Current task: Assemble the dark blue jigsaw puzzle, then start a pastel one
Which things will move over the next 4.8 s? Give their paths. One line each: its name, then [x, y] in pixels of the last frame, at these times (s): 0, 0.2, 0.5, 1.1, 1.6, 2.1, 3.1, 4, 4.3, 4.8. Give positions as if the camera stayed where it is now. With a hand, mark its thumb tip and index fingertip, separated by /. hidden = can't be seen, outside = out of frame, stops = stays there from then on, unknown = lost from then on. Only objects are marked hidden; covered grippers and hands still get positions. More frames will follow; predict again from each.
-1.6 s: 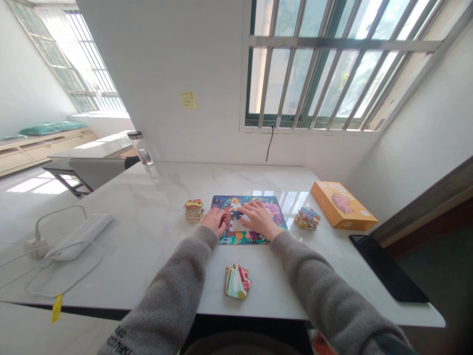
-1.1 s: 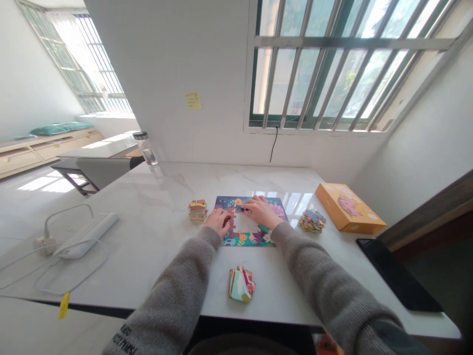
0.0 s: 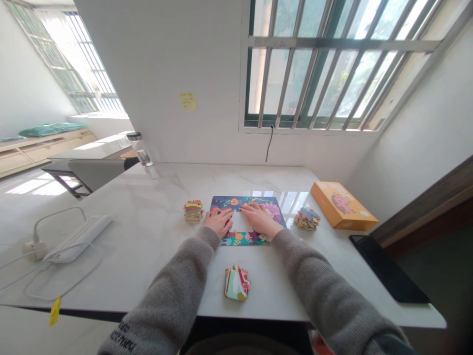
dark navy puzzle piece: [307, 214] [307, 214] [308, 214] [310, 214] [275, 221] [244, 221] [246, 219] [252, 218] [273, 206] [248, 219]
left hand: [231, 222]/[234, 214] [230, 224]/[234, 215] [229, 226]/[233, 216] [228, 226]/[231, 216] [234, 227]/[238, 214] [238, 228]/[242, 212] [244, 227]/[242, 215] [238, 229]/[240, 209] [226, 216]/[229, 207] [242, 222]/[242, 214]
right hand: [248, 215]/[240, 211] [251, 219]/[243, 215] [287, 211]/[281, 209] [308, 217]/[310, 214] [279, 225]/[277, 214] [249, 226]/[244, 213] [253, 221]/[254, 203] [258, 225]/[253, 211] [276, 213]/[275, 198] [252, 227]/[250, 209]

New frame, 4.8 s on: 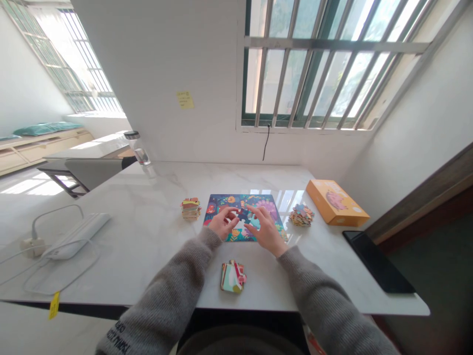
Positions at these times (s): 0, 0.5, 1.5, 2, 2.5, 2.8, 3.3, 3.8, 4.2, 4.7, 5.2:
dark navy puzzle piece: [243, 216] [242, 223] [234, 211] [239, 211] [242, 211] [243, 212] [243, 211] [243, 211] [243, 211] [243, 211] hidden
navy and red puzzle piece: [302, 210] [302, 210] [302, 210] [302, 210] [302, 210] [302, 210] [302, 210] [302, 210] [301, 209] [298, 206] [248, 222]
left hand: [238, 219]/[238, 211] [239, 221]/[243, 215] [238, 215]/[238, 208] [239, 218]/[240, 211] [239, 217]/[241, 211] [240, 217]/[244, 212] [241, 220]/[245, 214] [239, 221]/[243, 217] [238, 222]/[241, 217] [238, 221]/[242, 216] [242, 229]/[244, 217]
right hand: [248, 223]/[246, 206] [247, 222]/[244, 210] [261, 222]/[259, 216] [256, 219]/[253, 212] [250, 223]/[245, 215] [250, 222]/[244, 216] [250, 225]/[245, 217] [266, 214]/[260, 207] [304, 213]/[305, 211] [297, 212]/[301, 204] [256, 228]/[250, 216]

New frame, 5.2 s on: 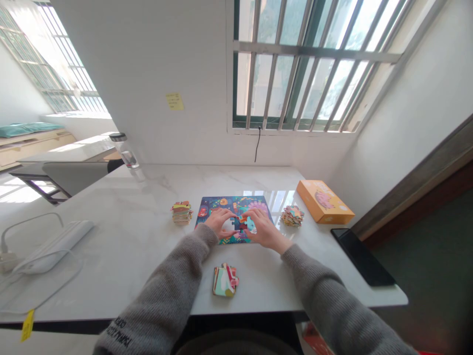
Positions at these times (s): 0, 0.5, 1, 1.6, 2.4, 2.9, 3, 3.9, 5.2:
navy and red puzzle piece: [240, 224] [239, 219] [238, 218] [240, 219] [225, 213] [216, 218] [216, 218] [222, 217] [224, 216]
left hand: [235, 231]/[236, 219] [230, 224]/[233, 212] [235, 226]/[236, 213] [235, 226]/[236, 214] [223, 217]/[227, 206] [209, 220]/[217, 220] [209, 220]/[217, 220] [217, 221]/[223, 218] [222, 226]/[227, 218]
right hand: [248, 229]/[242, 218] [242, 219]/[236, 208] [243, 218]/[241, 213] [244, 216]/[245, 213] [241, 225]/[236, 214] [237, 222]/[233, 215] [234, 220]/[230, 214] [230, 219]/[224, 216] [239, 220]/[232, 214]

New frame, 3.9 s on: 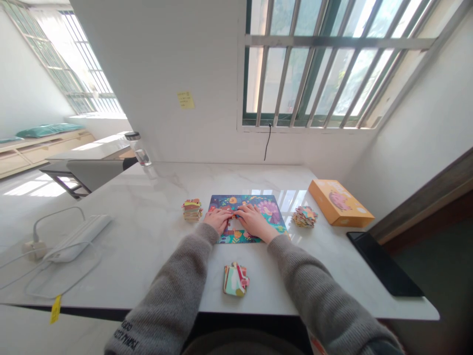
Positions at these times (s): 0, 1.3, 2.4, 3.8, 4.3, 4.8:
orange and red puzzle piece: [305, 212] [305, 212] [295, 209] [248, 222] [248, 223] [235, 214]
left hand: [227, 220]/[233, 217] [231, 224]/[236, 216] [233, 221]/[238, 213] [244, 231]/[244, 222] [241, 231]/[246, 218] [230, 222]/[231, 209]
right hand: [240, 218]/[233, 214] [249, 219]/[241, 213] [295, 215]/[298, 209] [254, 217]/[254, 207] [253, 219]/[250, 207] [253, 223]/[247, 212]

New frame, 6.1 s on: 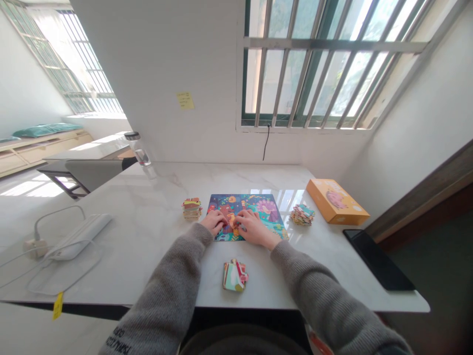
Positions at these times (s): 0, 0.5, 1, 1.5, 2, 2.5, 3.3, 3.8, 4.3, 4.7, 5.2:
teal puzzle piece: [302, 210] [302, 210] [305, 210] [305, 207] [249, 222] [243, 221] [246, 224] [237, 216] [241, 221] [242, 225] [243, 226]
left hand: [224, 222]/[227, 225] [227, 226]/[233, 224] [226, 226]/[232, 224] [226, 225]/[231, 222] [244, 233]/[248, 216] [244, 229]/[244, 216] [239, 234]/[246, 219] [235, 223]/[235, 210] [237, 225]/[239, 212] [235, 225]/[238, 222] [236, 228]/[243, 226]
right hand: [240, 227]/[234, 226] [245, 225]/[237, 224] [307, 211]/[304, 207] [307, 211]/[309, 205] [254, 230]/[249, 218] [249, 221]/[247, 209] [254, 220]/[250, 210] [264, 214]/[258, 206] [252, 224]/[247, 218] [249, 226]/[244, 223] [253, 227]/[245, 223]

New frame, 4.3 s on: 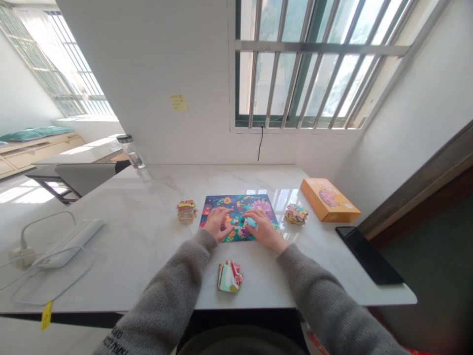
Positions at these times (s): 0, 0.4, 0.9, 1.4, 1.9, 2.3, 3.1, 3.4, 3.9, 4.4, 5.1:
dark blue jigsaw puzzle: [238, 217] [238, 217] [238, 217] [238, 217] [238, 217] [238, 217] [238, 217] [238, 217] [238, 217] [237, 200] [237, 178]
left hand: [232, 226]/[234, 213] [230, 227]/[233, 223] [231, 230]/[237, 226] [234, 235]/[240, 226] [236, 238]/[240, 225] [237, 241]/[239, 225] [232, 232]/[232, 217] [212, 246]/[221, 235] [208, 258]/[214, 246] [223, 231]/[220, 220] [230, 198]/[223, 191]
right hand: [246, 224]/[241, 218] [244, 227]/[239, 224] [247, 227]/[240, 224] [248, 236]/[240, 227] [245, 245]/[241, 228] [242, 228]/[238, 216] [249, 232]/[243, 219] [268, 254]/[257, 236] [280, 258]/[266, 246] [265, 227]/[261, 224] [252, 197]/[255, 190]

